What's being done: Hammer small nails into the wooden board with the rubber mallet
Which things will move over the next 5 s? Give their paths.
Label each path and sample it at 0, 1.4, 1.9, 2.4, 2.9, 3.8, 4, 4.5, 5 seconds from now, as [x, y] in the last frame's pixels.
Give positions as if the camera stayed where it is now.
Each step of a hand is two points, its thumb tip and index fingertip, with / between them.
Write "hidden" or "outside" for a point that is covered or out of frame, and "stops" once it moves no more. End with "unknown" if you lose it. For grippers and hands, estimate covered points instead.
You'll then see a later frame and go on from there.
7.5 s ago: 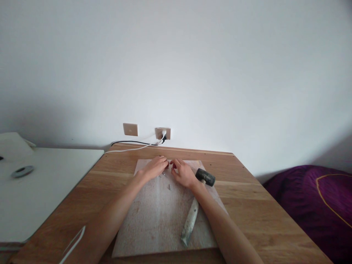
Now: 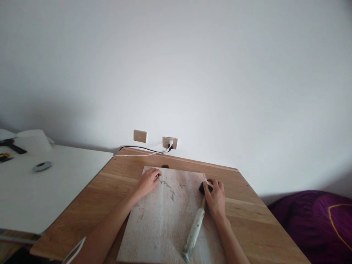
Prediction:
rubber mallet with black head and pale handle: [201, 213] [201, 213] [201, 213] [219, 220] [214, 210] [191, 197] [193, 193] [209, 188] [202, 190]
small metal nail: hidden hidden hidden hidden hidden hidden [164, 161] [186, 167] [182, 168]
left hand: [157, 177]/[161, 177] [156, 173]/[156, 173] [156, 174]/[156, 174] [156, 174]/[156, 174] [155, 174]/[157, 175] [144, 162]/[146, 163] [162, 163]/[165, 163] [183, 168]/[186, 169] [181, 168]/[183, 169]
right hand: [206, 182]/[206, 181] [204, 182]/[204, 180] [195, 195]/[194, 194] [213, 210]/[214, 203] [208, 195]/[206, 192] [182, 188]/[180, 183] [185, 187]/[183, 181] [201, 178]/[203, 178] [196, 185]/[193, 179]

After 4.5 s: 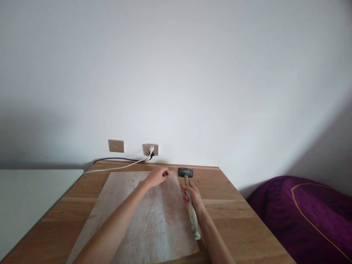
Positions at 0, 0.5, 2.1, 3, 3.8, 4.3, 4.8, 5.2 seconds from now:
rubber mallet with black head and pale handle: [189, 197] [184, 198] hidden [185, 188] stops
right hand: [182, 185]/[185, 184] [179, 193]/[177, 186] unknown

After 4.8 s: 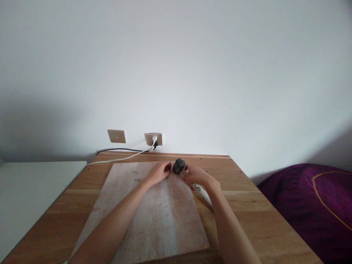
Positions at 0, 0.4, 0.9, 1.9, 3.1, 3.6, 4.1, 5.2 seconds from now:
left hand: [169, 171]/[170, 171] [168, 171]/[170, 171] [169, 171]/[171, 170] [168, 171]/[171, 170] [169, 171]/[171, 171] [169, 171]/[171, 171] [169, 171]/[172, 164] [170, 171]/[172, 164]
right hand: [184, 181]/[182, 173] [188, 181]/[185, 176] [191, 180]/[189, 178] [191, 181]/[183, 171] [193, 189]/[194, 192] [193, 188]/[196, 193] [192, 184]/[195, 189] [190, 187]/[193, 192]

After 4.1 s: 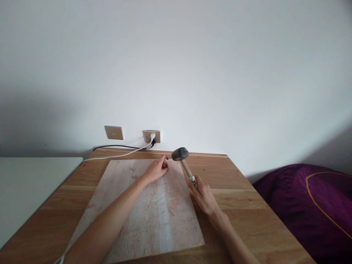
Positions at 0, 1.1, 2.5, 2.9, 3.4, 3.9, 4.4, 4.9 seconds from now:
left hand: [166, 169]/[169, 162] [167, 169]/[170, 162] [168, 170]/[169, 163] [168, 167]/[167, 168] [169, 168]/[167, 169] [168, 168]/[167, 169] [169, 167]/[167, 169] [167, 170]/[169, 165]

